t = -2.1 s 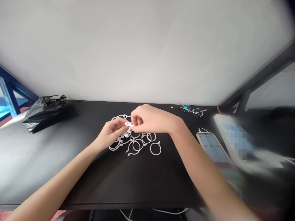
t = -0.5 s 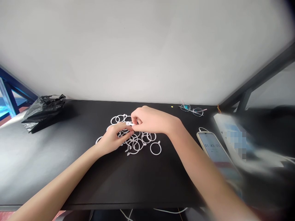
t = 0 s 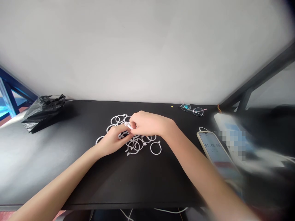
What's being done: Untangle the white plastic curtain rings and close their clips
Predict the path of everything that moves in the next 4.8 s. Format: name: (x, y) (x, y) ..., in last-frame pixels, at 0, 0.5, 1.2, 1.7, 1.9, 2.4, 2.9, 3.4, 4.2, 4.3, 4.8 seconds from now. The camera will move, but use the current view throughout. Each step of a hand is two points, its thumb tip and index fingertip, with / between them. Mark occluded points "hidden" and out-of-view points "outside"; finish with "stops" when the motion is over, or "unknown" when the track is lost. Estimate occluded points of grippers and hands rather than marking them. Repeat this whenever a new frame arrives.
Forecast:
left hand: (132, 134)/(134, 136) (132, 133)/(136, 134) (132, 132)/(136, 130) (99, 110)/(126, 118) (94, 109)/(129, 118) (102, 112)/(125, 128) (107, 113)/(126, 124) (103, 112)/(135, 117) (115, 124)/(119, 115) (113, 129)/(116, 120) (126, 147)/(131, 148)
right hand: (139, 134)/(140, 132) (136, 132)/(137, 132) (130, 128)/(130, 126) (118, 120)/(119, 125) (114, 126)/(116, 130) (119, 133)/(124, 137) (111, 125)/(124, 130) (125, 112)/(126, 122) (154, 91)/(149, 103) (159, 87)/(149, 99) (148, 89)/(141, 101)

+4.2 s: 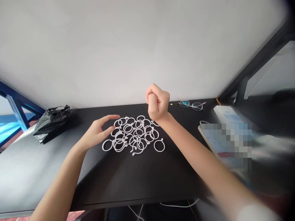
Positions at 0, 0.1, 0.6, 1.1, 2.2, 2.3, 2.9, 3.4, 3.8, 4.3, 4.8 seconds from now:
white plastic curtain ring: hidden hidden (133, 143) (132, 121) (124, 119) (124, 121) hidden hidden hidden hidden hidden
white plastic curtain ring: hidden hidden hidden hidden hidden hidden hidden hidden (135, 125) (130, 123) (117, 125)
left hand: (118, 127)/(121, 118) (116, 132)/(119, 123) (131, 147)/(135, 148) (135, 124)/(133, 125) (128, 123)/(125, 113) (127, 123)/(124, 115) (129, 127)/(126, 121) (129, 125)/(129, 121) (132, 127)/(133, 124) (133, 131)/(132, 131) (118, 117)/(117, 131)
right hand: (150, 92)/(146, 103) (153, 88)/(146, 100) (144, 91)/(139, 102) (129, 117)/(132, 118) (128, 116)/(126, 119) (131, 119)/(130, 119) (145, 127)/(139, 129) (143, 127)/(140, 128) (143, 125)/(139, 127) (133, 120)/(133, 123) (123, 127)/(124, 128)

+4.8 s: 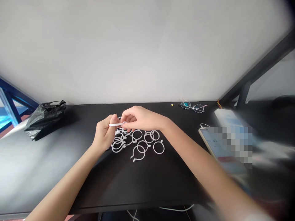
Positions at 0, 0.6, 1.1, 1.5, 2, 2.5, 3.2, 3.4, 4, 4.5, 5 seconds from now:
white plastic curtain ring: (116, 125) (118, 119) (117, 119) (119, 118) hidden hidden hidden hidden hidden hidden hidden
white plastic curtain ring: (139, 153) (139, 153) (139, 153) (139, 153) (139, 153) (130, 135) (126, 126) (124, 123) (124, 123) (128, 121) hidden
left hand: (116, 116)/(115, 131) (117, 119)/(121, 118) (114, 116)/(119, 117) (115, 114)/(119, 118) (126, 127)/(125, 124) (127, 130)/(127, 125) (131, 131)/(134, 124) (130, 127)/(132, 122) (128, 124)/(126, 128) (124, 118)/(128, 117) (127, 122)/(128, 120)
right hand: (122, 127)/(123, 128) (122, 116)/(122, 121) (120, 117)/(122, 121) (124, 124)/(124, 125) (139, 147)/(134, 150) (134, 131)/(133, 131) (130, 123)/(130, 126) (128, 120)/(125, 125) (124, 118)/(125, 122) (128, 114)/(128, 119) (141, 123)/(140, 125)

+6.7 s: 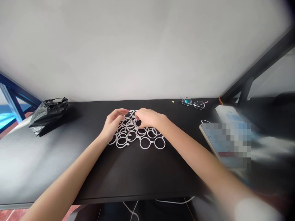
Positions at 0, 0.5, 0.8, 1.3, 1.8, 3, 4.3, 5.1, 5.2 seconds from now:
white plastic curtain ring: hidden hidden hidden hidden hidden (128, 124) (130, 134) (124, 133) (122, 134)
white plastic curtain ring: hidden hidden hidden hidden hidden (133, 114) (125, 112) (125, 109) (124, 110)
left hand: (124, 116)/(127, 112) (117, 117)/(119, 112) (117, 116)/(120, 112) (121, 115)/(124, 113) (122, 114)/(125, 114) (135, 123)/(131, 121) (137, 124)/(133, 116) (129, 120)/(131, 116) (127, 119)/(131, 115)
right hand: (142, 129)/(138, 122) (147, 125)/(142, 120) (150, 118)/(143, 115) (141, 110)/(142, 111) (148, 119)/(148, 115) (137, 116)/(139, 116) (126, 112)/(131, 113) (122, 104)/(128, 109) (121, 104)/(127, 109)

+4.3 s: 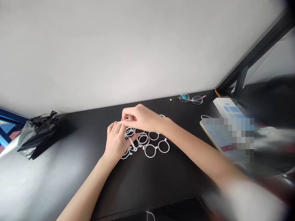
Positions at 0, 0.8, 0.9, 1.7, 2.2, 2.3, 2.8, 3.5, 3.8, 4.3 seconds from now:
white plastic curtain ring: (132, 143) (125, 144) (123, 146) (117, 140) (118, 141) (118, 140) (117, 140) (120, 141) (119, 140) (118, 138)
white plastic curtain ring: (123, 122) (122, 120) (121, 121) (117, 121) (118, 122) (119, 121) (118, 121) (120, 123) (121, 123) (132, 135)
left hand: (137, 131)/(131, 123) (128, 129)/(129, 125) (126, 129)/(130, 124) (122, 124)/(121, 122) (122, 125)/(122, 126) (122, 125)/(123, 126) (121, 125)/(122, 125) (123, 126)/(124, 130) (125, 126)/(124, 130) (123, 133)/(127, 123)
right hand: (123, 123)/(129, 124) (119, 116)/(125, 120) (118, 116)/(125, 119) (115, 120)/(122, 123) (116, 121)/(122, 124) (116, 121)/(123, 123) (115, 121)/(123, 123) (117, 121)/(124, 124) (118, 121)/(125, 123) (134, 140)/(134, 137)

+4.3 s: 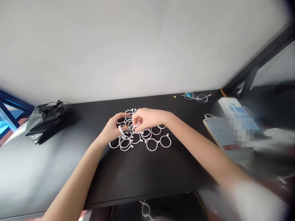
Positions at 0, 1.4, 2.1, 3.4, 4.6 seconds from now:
bunch of white curtain rings: hidden (121, 118) (116, 119) (124, 121) (127, 120)
left hand: (126, 125)/(130, 116) (124, 115)/(122, 112) (123, 117)/(117, 108) (128, 115)/(126, 112) (132, 123)/(130, 109)
right hand: (138, 132)/(138, 129) (143, 120)/(138, 117) (137, 122)/(136, 117) (140, 120)/(138, 120) (133, 120)/(131, 120)

